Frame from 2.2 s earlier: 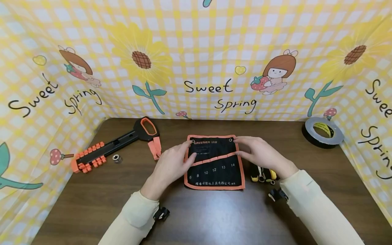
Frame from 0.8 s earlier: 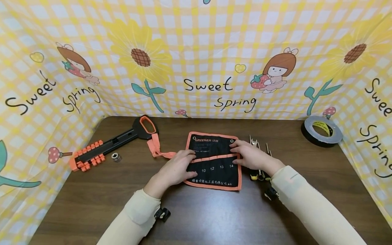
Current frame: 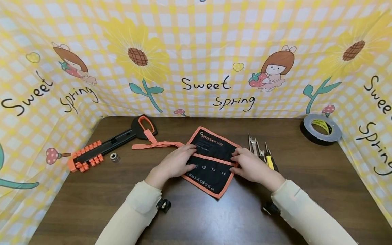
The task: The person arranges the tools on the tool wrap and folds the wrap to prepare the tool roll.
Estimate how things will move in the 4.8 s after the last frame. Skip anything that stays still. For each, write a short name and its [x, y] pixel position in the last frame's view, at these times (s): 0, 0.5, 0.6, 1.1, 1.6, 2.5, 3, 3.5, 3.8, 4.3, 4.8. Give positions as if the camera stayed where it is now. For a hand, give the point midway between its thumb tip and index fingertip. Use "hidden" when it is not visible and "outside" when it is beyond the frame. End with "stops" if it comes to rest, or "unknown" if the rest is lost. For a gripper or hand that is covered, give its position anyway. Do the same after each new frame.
left hand: [190, 156] [191, 153] [191, 153] [188, 159] [188, 170] [186, 164] [186, 160] [187, 158] stops
right hand: [224, 165] [223, 171] [223, 170] [222, 152] [221, 154] [223, 161] [223, 165] [223, 171] [223, 172] [222, 174] [222, 170]

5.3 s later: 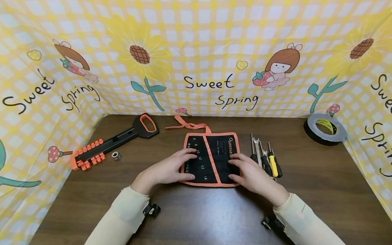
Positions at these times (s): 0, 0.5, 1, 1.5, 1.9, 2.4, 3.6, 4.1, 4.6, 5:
right hand: [222, 168] [223, 170] [222, 171] [226, 165] [236, 160] [248, 158] [247, 167] [253, 164] [259, 166] [256, 166]

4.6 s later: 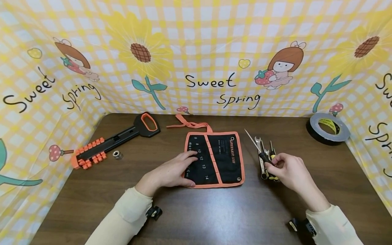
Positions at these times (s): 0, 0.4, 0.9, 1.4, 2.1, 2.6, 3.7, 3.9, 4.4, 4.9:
long black flathead screwdriver: [262, 155] [256, 160] [255, 166] [255, 171] [249, 174] [240, 176] [228, 177] [226, 177] stops
right hand: [261, 165] [258, 166] [258, 168] [258, 170] [250, 170] [242, 175] [231, 175] [229, 175] stops

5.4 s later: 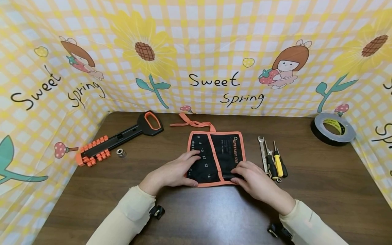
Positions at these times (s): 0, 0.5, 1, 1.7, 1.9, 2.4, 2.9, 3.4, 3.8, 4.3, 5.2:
right hand: [225, 176] [222, 175] [224, 175] [232, 167] [240, 163] [256, 159] [256, 160] [253, 159] [251, 157] [252, 160] [252, 162]

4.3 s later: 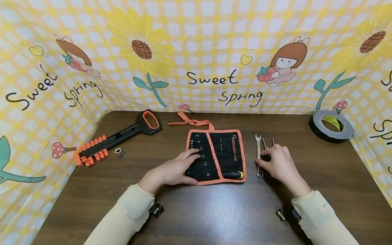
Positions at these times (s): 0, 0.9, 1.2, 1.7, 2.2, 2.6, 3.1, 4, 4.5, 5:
large silver combination wrench: [259, 156] [257, 154] [257, 153] [260, 151] [264, 149] [256, 153] [247, 161] [240, 164] [234, 164] [229, 165]
right hand: [251, 158] [251, 160] [252, 161] [257, 156] [262, 154] [258, 157] [250, 162] [239, 165] [237, 164] [233, 165]

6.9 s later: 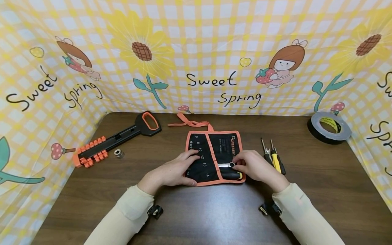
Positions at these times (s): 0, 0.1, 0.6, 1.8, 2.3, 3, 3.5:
right hand: [226, 165] [225, 165] [228, 162] [260, 163] [259, 165] [261, 163] [262, 158]

